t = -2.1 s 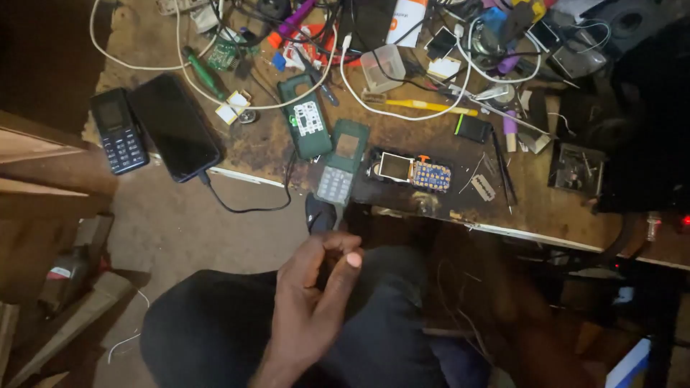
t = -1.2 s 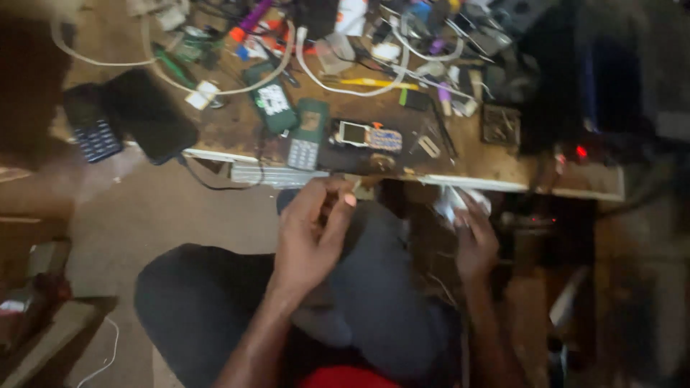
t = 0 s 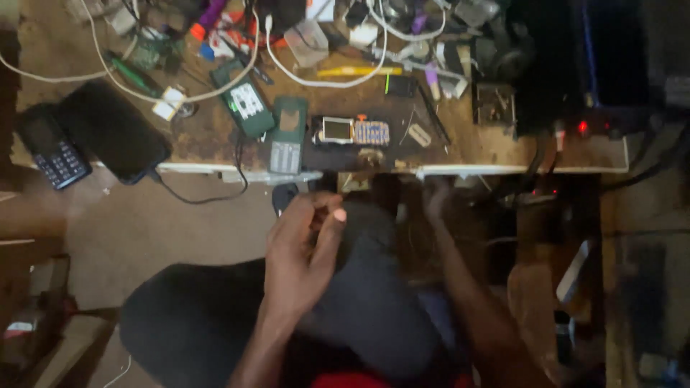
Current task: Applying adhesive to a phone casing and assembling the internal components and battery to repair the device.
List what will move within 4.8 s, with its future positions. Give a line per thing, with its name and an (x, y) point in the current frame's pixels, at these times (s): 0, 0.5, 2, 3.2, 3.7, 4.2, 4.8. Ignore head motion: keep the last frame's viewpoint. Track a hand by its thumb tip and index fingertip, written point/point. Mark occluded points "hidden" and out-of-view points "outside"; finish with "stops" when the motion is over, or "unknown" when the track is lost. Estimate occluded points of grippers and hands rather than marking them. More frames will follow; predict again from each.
white B-7000 glue tube: hidden (439, 218) (372, 155) (288, 122) (307, 103) (293, 108) (295, 108)
left hand: (336, 216)/(341, 206) (403, 251)/(400, 197) (378, 173)/(369, 156) (296, 102)/(302, 111) (347, 150)/(330, 109) (328, 143)/(330, 129) (327, 137)/(334, 142)
right hand: (432, 184)/(432, 180) (493, 230)/(490, 206) (377, 116)/(400, 142) (355, 152)/(346, 136) (346, 138)/(352, 131) (339, 144)/(331, 139) (345, 144)/(333, 136)

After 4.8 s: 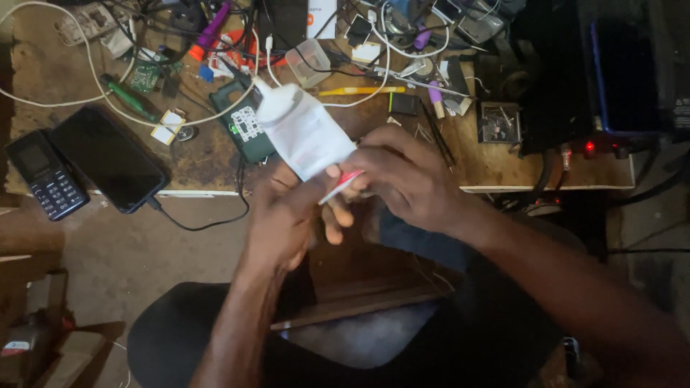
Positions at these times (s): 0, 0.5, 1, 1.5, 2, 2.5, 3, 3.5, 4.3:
white B-7000 glue tube: (305, 136) (336, 143) (328, 141) (355, 153) (457, 47) (465, 162) (444, 169) (445, 185) (435, 176)
left hand: (339, 165)/(344, 167) (353, 167)/(358, 183) (342, 165)/(344, 160) (375, 190)/(371, 183) (354, 177)/(364, 166) (346, 193)/(335, 159) (362, 169)/(353, 144) (361, 163)/(349, 146) (360, 160)/(351, 144)
right hand: (358, 174)/(346, 165) (358, 158)/(351, 160) (360, 176)/(353, 159) (376, 172)/(379, 119) (485, 52)/(443, 30) (467, 161)/(452, 151) (443, 176)/(441, 159) (439, 193)/(438, 170) (423, 189)/(428, 162)

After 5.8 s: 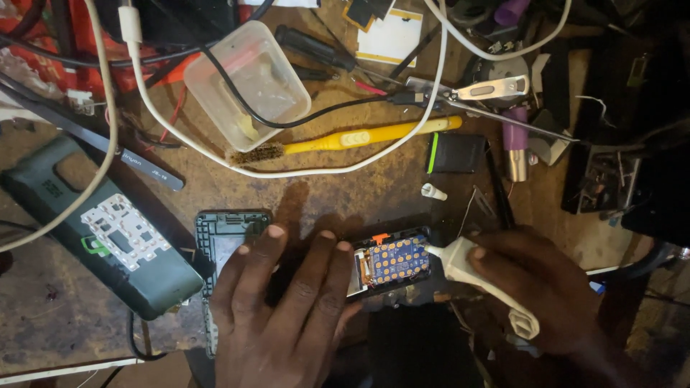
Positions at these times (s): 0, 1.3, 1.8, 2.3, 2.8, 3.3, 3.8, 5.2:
white B-7000 glue tube: (483, 278) (488, 298) (480, 297) (474, 300) (465, 303) (486, 297) (566, 307) (447, 350)
small white glue cap: (433, 192) (433, 192) (433, 192) (433, 192) (433, 192) (433, 192) (433, 192) (553, 365)
left hand: (365, 300)/(346, 252) (366, 296)/(346, 250) (367, 299)/(348, 250) (366, 298)/(347, 249) (364, 295)/(346, 249) (367, 297)/(347, 249) (467, 373)/(482, 336) (478, 347)/(459, 303)
right hand: (468, 292)/(475, 255) (466, 309)/(480, 272) (455, 297)/(470, 272) (465, 299)/(464, 268) (452, 306)/(452, 273) (476, 290)/(474, 271) (604, 262)/(575, 253) (544, 363)/(499, 336)

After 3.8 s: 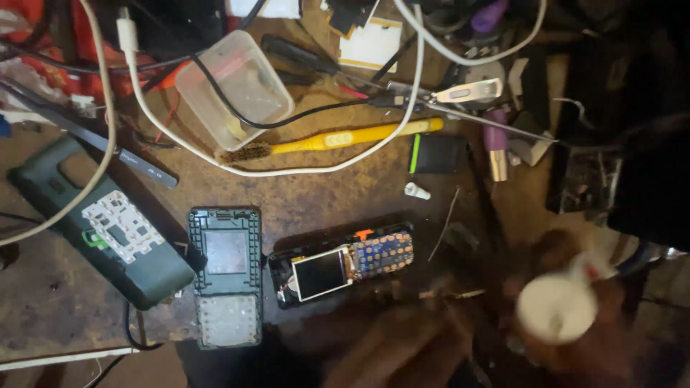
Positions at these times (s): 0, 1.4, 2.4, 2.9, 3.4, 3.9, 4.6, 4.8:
white B-7000 glue tube: (557, 305) (433, 344) (429, 342) (440, 342) (449, 346) (503, 337) (494, 227) (491, 194)
small white glue cap: (417, 191) (517, 349) (521, 354) (515, 355) (506, 355) hidden hidden hidden
left hand: (445, 362)/(460, 327) (459, 339)/(441, 297) (457, 340)/(435, 294) (451, 337)/(432, 293) (436, 332)/(429, 292) (482, 306)/(469, 281) (574, 321)/(512, 278) (445, 181)/(450, 160)
right hand: (593, 261)/(565, 252) (516, 351)/(475, 326) (509, 350)/(473, 327) (498, 361)/(471, 339) (495, 348)/(481, 336) (504, 314)/(482, 300) (529, 305)/(492, 302) (520, 258)/(502, 210)

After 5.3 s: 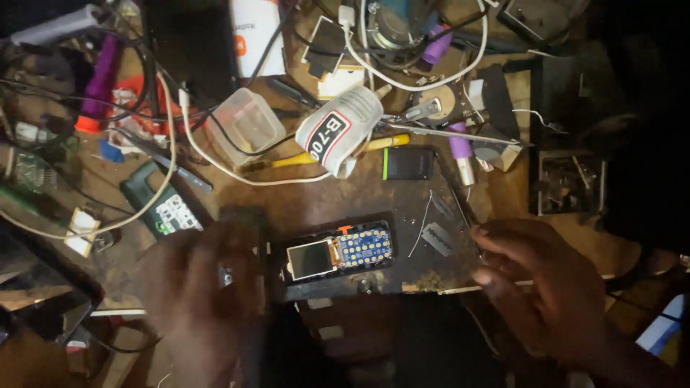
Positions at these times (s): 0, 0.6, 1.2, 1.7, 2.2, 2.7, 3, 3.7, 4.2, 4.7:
white keypad dome sheet: (178, 213) (182, 219) (193, 292) (403, 307) (421, 248) (369, 250) (368, 250) (353, 246) stops
left hand: (231, 227)/(230, 223) (196, 242)/(167, 208) (232, 294)/(215, 268) (410, 332)/(415, 286) (347, 281)/(328, 229) (354, 285)/(337, 249) (353, 280)/(341, 253) (343, 269)/(350, 253) (347, 271)/(349, 254) (342, 268)/(346, 253)
right hand: (483, 274)/(480, 234) (471, 279)/(472, 248) (465, 299)/(459, 267) (441, 306)/(435, 295) (446, 261)/(448, 247) (401, 250)/(404, 238) (400, 247)/(401, 236) (391, 245)/(393, 236) (391, 251)/(396, 235) (387, 248)/(389, 233)

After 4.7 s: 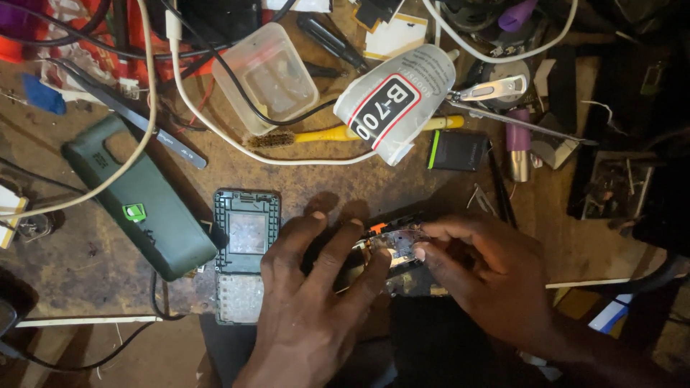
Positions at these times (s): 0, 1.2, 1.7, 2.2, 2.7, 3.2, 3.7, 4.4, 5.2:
right hand: (419, 247)/(422, 231) (421, 251)/(426, 236) (422, 252)/(426, 236) (422, 253)/(427, 236) (420, 254)/(423, 238) (432, 249)/(433, 230) (438, 247)/(429, 229) (450, 248)/(437, 234) (448, 252)/(430, 243)

